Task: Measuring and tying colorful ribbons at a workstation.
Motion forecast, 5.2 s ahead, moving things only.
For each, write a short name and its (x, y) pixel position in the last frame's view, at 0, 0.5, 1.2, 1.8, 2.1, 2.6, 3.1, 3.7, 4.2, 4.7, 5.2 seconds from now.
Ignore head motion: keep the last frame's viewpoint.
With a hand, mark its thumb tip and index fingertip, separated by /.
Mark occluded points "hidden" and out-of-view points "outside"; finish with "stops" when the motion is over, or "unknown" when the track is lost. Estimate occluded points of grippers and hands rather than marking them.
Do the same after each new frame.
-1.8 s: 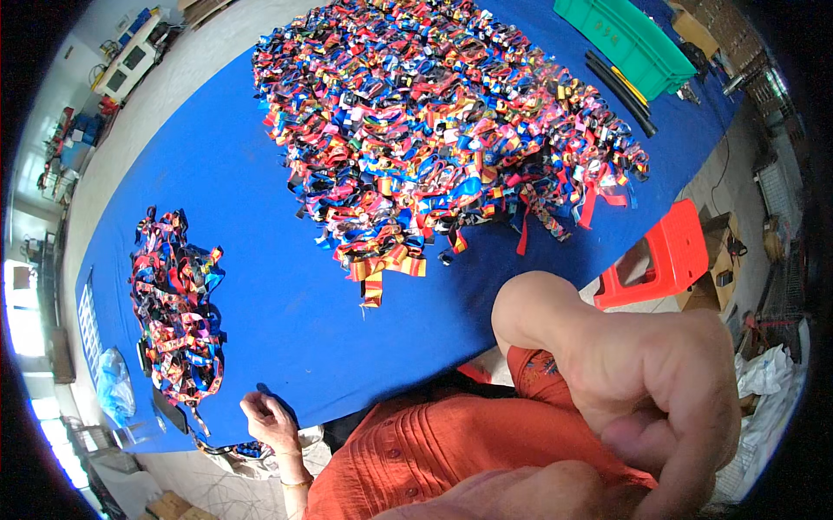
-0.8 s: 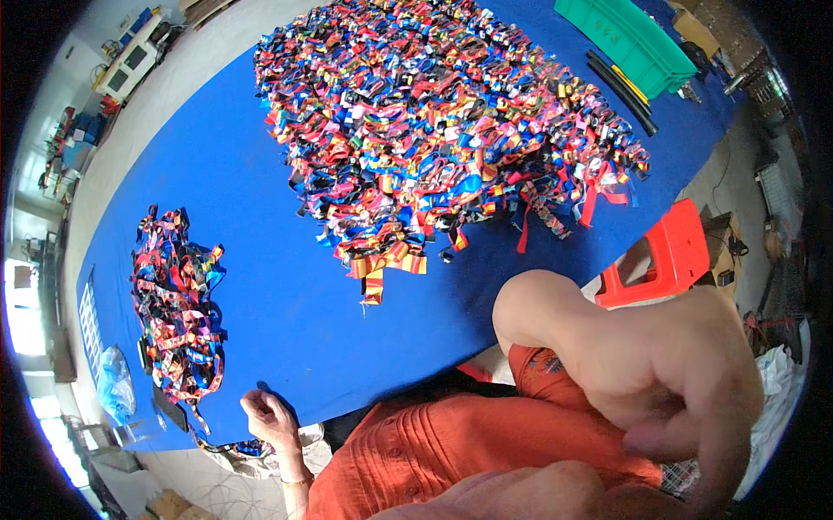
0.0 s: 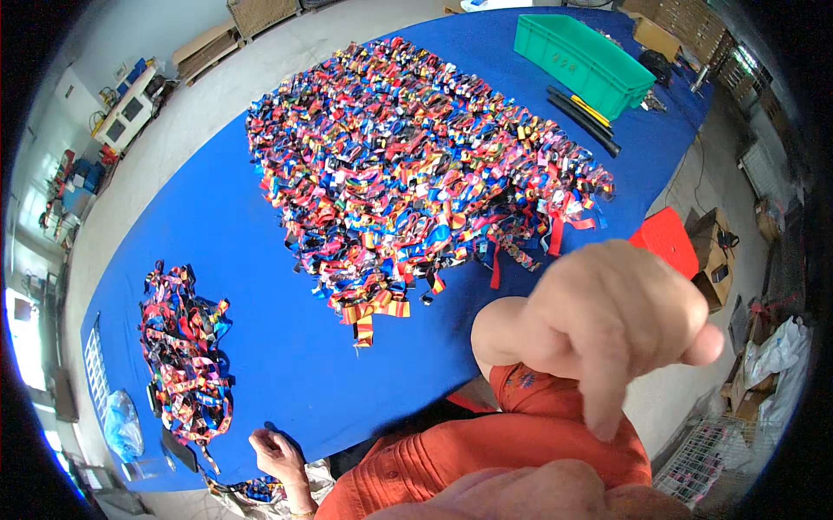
blue patterned ribbon: hidden hidden hidden hidden hidden (212, 393) (212, 393) (212, 393) (210, 401) (234, 413) (255, 388)
left hand: (268, 437)/(266, 436) (269, 437)/(265, 434) (277, 435)/(275, 434) (286, 430)/(280, 429) (288, 430)/(280, 429) (289, 429)/(282, 427) (259, 429)/(251, 426) (266, 412)/(262, 404) (242, 411)/(234, 402) (281, 412)/(273, 404) (251, 412)/(248, 407)
right hand: (709, 337)/(643, 359) (628, 312)/(548, 371) (272, 478)/(320, 478) (278, 472)/(309, 468) (286, 455)/(310, 444) (286, 430)/(307, 430) (287, 428)/(312, 427) (285, 426)/(311, 426) (284, 426)/(304, 428) (284, 402)/(263, 393) (270, 366)/(269, 360)

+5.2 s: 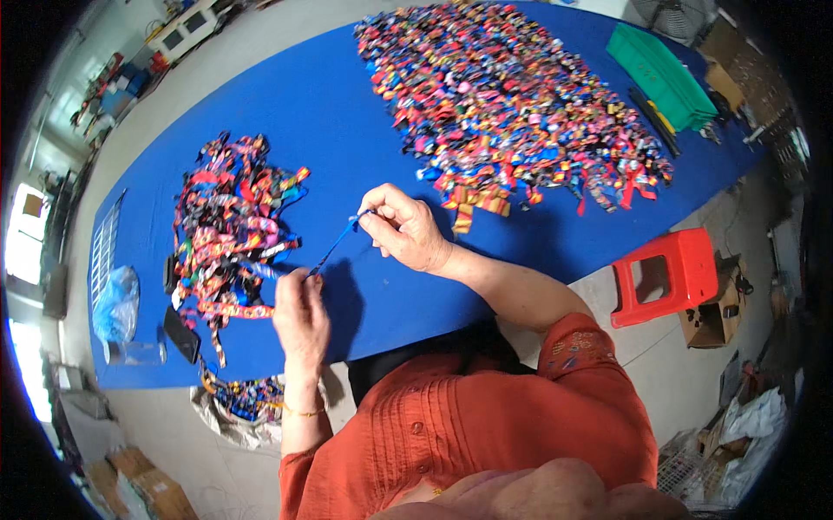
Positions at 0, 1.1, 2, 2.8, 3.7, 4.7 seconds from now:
blue patterned ribbon: (331, 250) (406, 284) (417, 291) (413, 293) (397, 296) (410, 291)
left hand: (309, 281)/(307, 275) (289, 314)/(298, 323) (297, 326)/(289, 333) (319, 329)/(313, 324) (383, 319)/(375, 305) (302, 326)/(298, 322)
right hand: (362, 225)/(365, 218) (520, 259)/(525, 250) (550, 250)/(539, 240) (510, 258)/(507, 252) (424, 299)/(420, 292) (523, 248)/(524, 248)

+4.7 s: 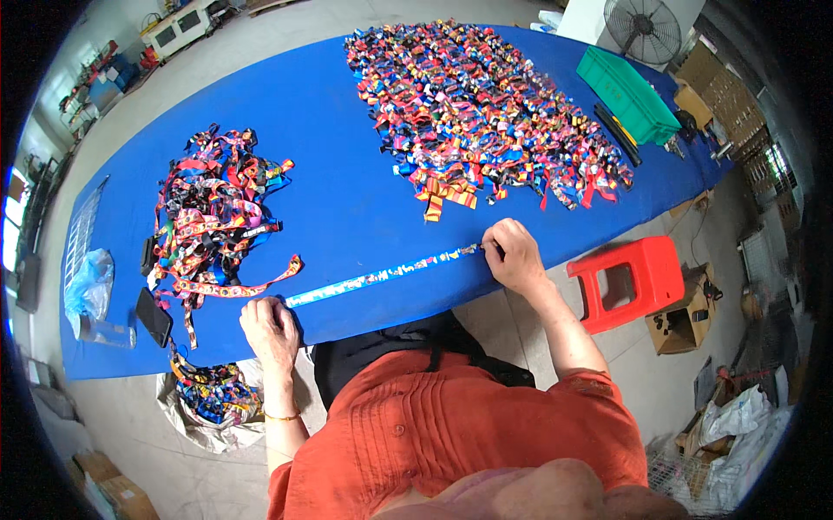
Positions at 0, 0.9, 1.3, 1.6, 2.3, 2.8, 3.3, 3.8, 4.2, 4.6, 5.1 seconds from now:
blue patterned ribbon: (385, 274) (387, 270) (391, 271) (392, 272) (393, 276) (407, 279) (424, 254) (381, 228) (346, 208) (345, 206) (343, 175)
left hand: (278, 308)/(275, 304) (276, 305)/(272, 304) (275, 308)/(272, 307) (280, 306)/(278, 305) (347, 295)/(342, 281) (350, 293)/(348, 286) (381, 244)/(377, 238) (354, 217)/(349, 217) (314, 195)/(311, 182) (326, 191)/(328, 183) (316, 188)/(324, 187)
right hand: (491, 241)/(493, 240) (481, 229)/(482, 227) (485, 223)/(485, 224) (494, 219)/(493, 218) (491, 226)/(491, 227) (485, 237)/(486, 235) (483, 240)/(484, 236) (361, 213)/(364, 205) (327, 185)/(321, 190) (341, 177)/(328, 177) (342, 171)/(333, 161)

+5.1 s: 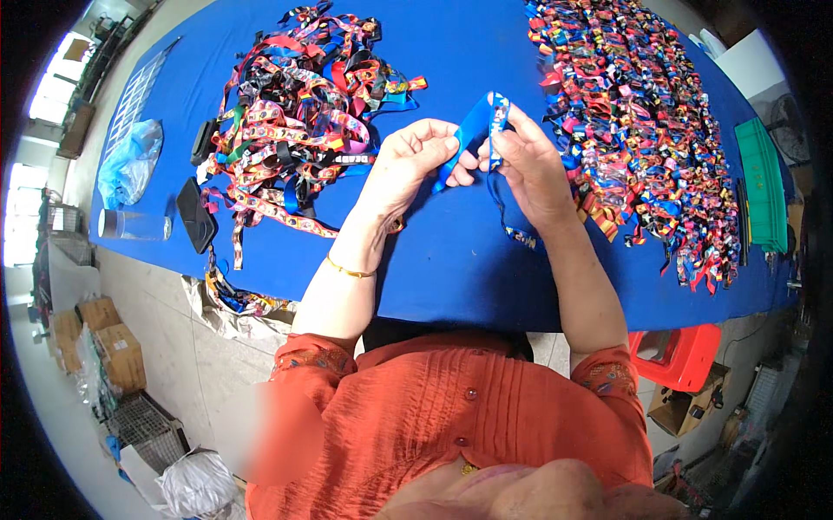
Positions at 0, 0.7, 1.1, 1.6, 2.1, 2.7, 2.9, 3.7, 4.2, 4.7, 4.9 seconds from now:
blue patterned ribbon: (496, 136) (480, 174) (475, 181) (475, 198) (467, 180) (470, 192) (462, 184) (458, 143) (458, 153) (457, 148) (456, 157)
left hand: (455, 139)/(465, 139) (457, 161)/(472, 138) (456, 161)/(470, 151) (457, 151)/(459, 158) (456, 154)/(458, 156) (469, 167)/(468, 168) (461, 158)/(458, 160) (425, 127)/(430, 136) (415, 122)/(428, 130) (415, 121)/(423, 129) (426, 127)/(433, 136)
right hand: (500, 135)/(485, 109) (479, 152)/(467, 119) (471, 162)/(461, 129) (461, 174)/(455, 136) (471, 155)/(475, 131) (471, 157)/(467, 150) (466, 158)/(464, 144) (482, 153)/(474, 130) (481, 155)/(470, 136) (481, 158)/(482, 125) (487, 147)/(490, 128)

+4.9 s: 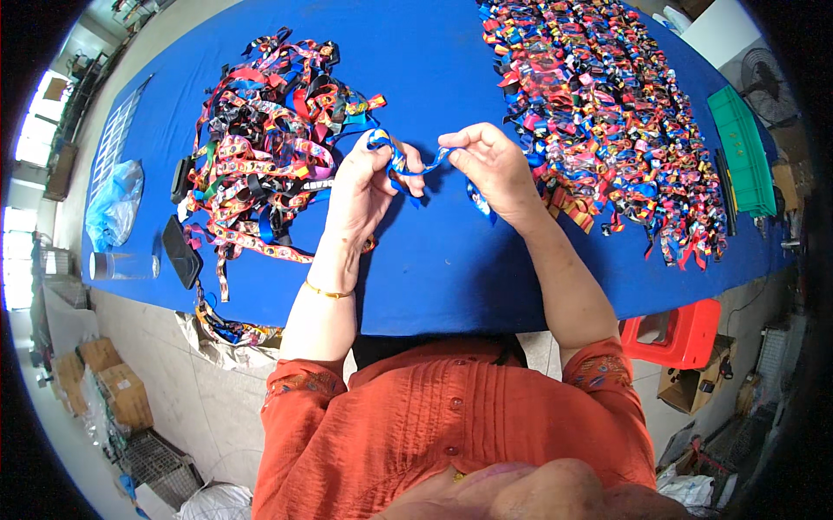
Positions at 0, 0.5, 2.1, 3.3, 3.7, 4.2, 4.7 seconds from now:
blue patterned ribbon: (419, 170) (435, 174) (426, 153) stops
left hand: (384, 145)/(393, 153) (421, 164)/(423, 168) (401, 145)/(406, 139) (408, 146)/(415, 148) (409, 148)/(418, 148) (407, 157)/(416, 165) (417, 160)/(415, 163)
right hand: (450, 156)/(451, 137) (453, 154)/(448, 147) (464, 141)/(464, 133) (460, 149)/(461, 151) (455, 150)/(464, 124) (438, 161)/(445, 134) (430, 163)/(438, 139)

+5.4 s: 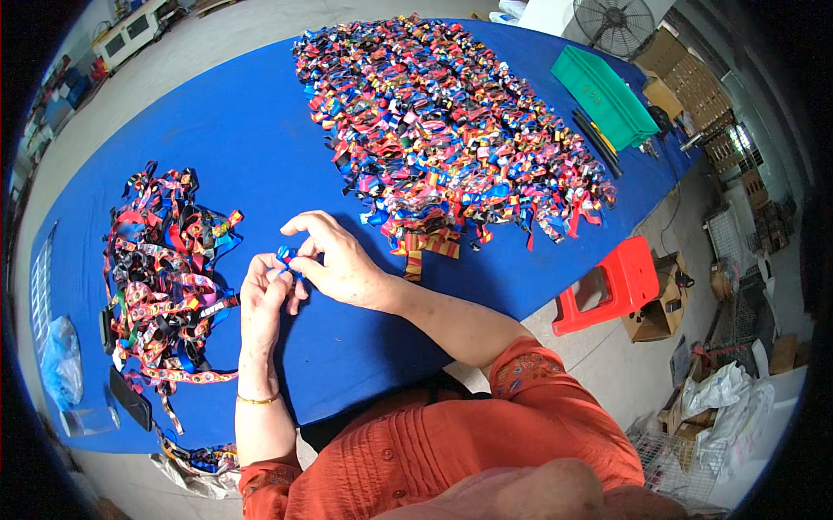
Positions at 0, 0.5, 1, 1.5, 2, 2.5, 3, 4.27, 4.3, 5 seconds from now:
blue patterned ribbon: (286, 257) (282, 267) (293, 275) (286, 271) (276, 260) (281, 269) stops
left hand: (283, 267)/(286, 265) (275, 266)/(275, 265) (277, 268)/(275, 261) (277, 266)/(282, 270) (280, 262)/(282, 264) (272, 261)/(275, 268) (285, 270)/(270, 275) stops
right hand: (300, 258)/(292, 233) (294, 260)/(288, 237) (291, 256)/(294, 262) (290, 253)/(292, 251) (295, 267)/(286, 259) (300, 260)/(292, 255) (304, 259)/(292, 251) (296, 277)/(283, 254) (296, 275)/(284, 252) (299, 267)/(303, 261)

